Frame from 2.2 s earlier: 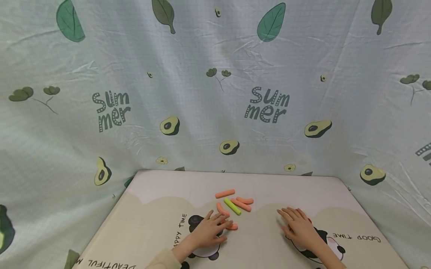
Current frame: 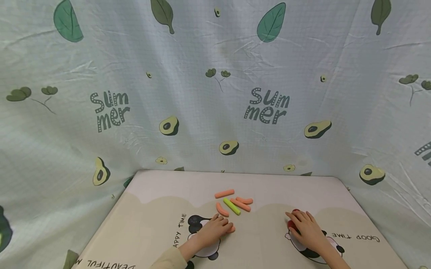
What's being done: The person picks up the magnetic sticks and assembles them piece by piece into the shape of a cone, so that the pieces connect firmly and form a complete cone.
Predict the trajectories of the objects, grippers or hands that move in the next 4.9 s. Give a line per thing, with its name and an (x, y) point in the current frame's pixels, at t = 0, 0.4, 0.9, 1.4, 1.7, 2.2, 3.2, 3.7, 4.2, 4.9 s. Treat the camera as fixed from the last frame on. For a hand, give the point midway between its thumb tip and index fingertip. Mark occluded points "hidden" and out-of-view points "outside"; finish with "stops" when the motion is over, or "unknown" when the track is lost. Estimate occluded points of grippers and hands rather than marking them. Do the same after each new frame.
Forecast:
curved orange magnetic stick: (230, 229) (230, 229) (232, 229) (233, 230) (233, 230) (234, 230) (235, 231) (235, 231) stops
red magnetic ball: (292, 225) (292, 225) (292, 225) (291, 225) (292, 226) (291, 225) (291, 225) (288, 224) (284, 221) (274, 222)
right hand: (284, 221) (284, 221) (285, 222) (286, 224) (285, 224) (286, 225) (286, 225) (281, 224) (278, 222) (268, 222)

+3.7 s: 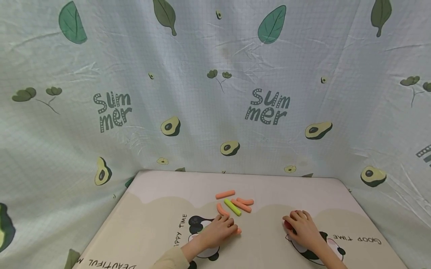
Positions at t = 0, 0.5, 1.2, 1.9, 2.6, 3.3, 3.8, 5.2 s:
red magnetic ball: (289, 224) (285, 222) (275, 223) (264, 222) (254, 223) (251, 224) (250, 225) (251, 235)
right hand: (282, 224) (279, 223) (269, 223) (258, 224) (249, 223) (245, 224) (245, 226) (246, 237)

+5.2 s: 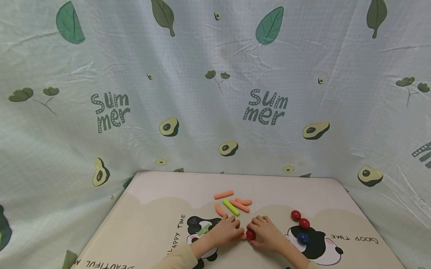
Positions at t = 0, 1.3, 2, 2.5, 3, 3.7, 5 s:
curved orange magnetic stick: (241, 235) (240, 236) (239, 234) (240, 228) (243, 227) (245, 228) (242, 226)
red magnetic ball: (251, 234) (251, 236) (249, 242) (249, 242) (249, 243) (249, 242) (238, 240)
left hand: (239, 236) (236, 236) (238, 239) (243, 242) (246, 242) (250, 243) (239, 242)
right hand: (246, 236) (253, 231) (266, 223) (275, 219) (286, 214) (290, 213) (290, 216)

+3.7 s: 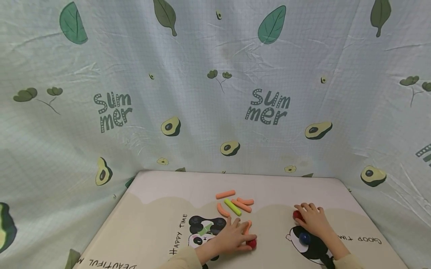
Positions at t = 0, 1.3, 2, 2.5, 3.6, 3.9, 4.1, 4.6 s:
red magnetic ball: (251, 242) (240, 240) stops
red magnetic ball: (298, 215) (298, 215) (297, 214) (296, 215) (290, 216) (285, 217) (279, 219) (266, 220)
left hand: (252, 243) (241, 241) (241, 240) stops
right hand: (292, 213) (292, 216) (292, 215) (292, 214) (284, 216) (279, 218) (273, 220) (260, 221)

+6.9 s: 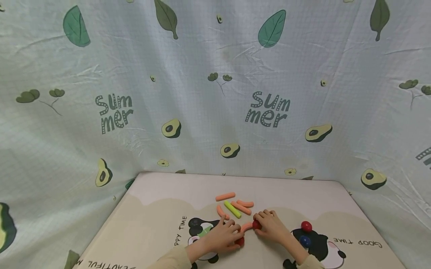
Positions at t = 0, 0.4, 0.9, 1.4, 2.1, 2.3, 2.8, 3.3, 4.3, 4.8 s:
right hand: (251, 225) (252, 224) (251, 219) (249, 212) (246, 203) (244, 203) (244, 205) (251, 206) (247, 205) (247, 203)

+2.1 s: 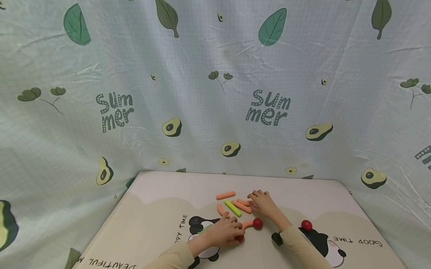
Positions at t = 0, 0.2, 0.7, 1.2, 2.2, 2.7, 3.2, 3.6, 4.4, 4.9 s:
curved orange magnetic stick: (245, 203) (245, 203) (246, 203) (249, 204) (250, 203) (251, 202) (250, 204) (250, 209) (248, 219) (250, 227)
right hand: (246, 201) (245, 202) (245, 203) (251, 204) (247, 204) (248, 202) (247, 205) (245, 208) (245, 219) (248, 228)

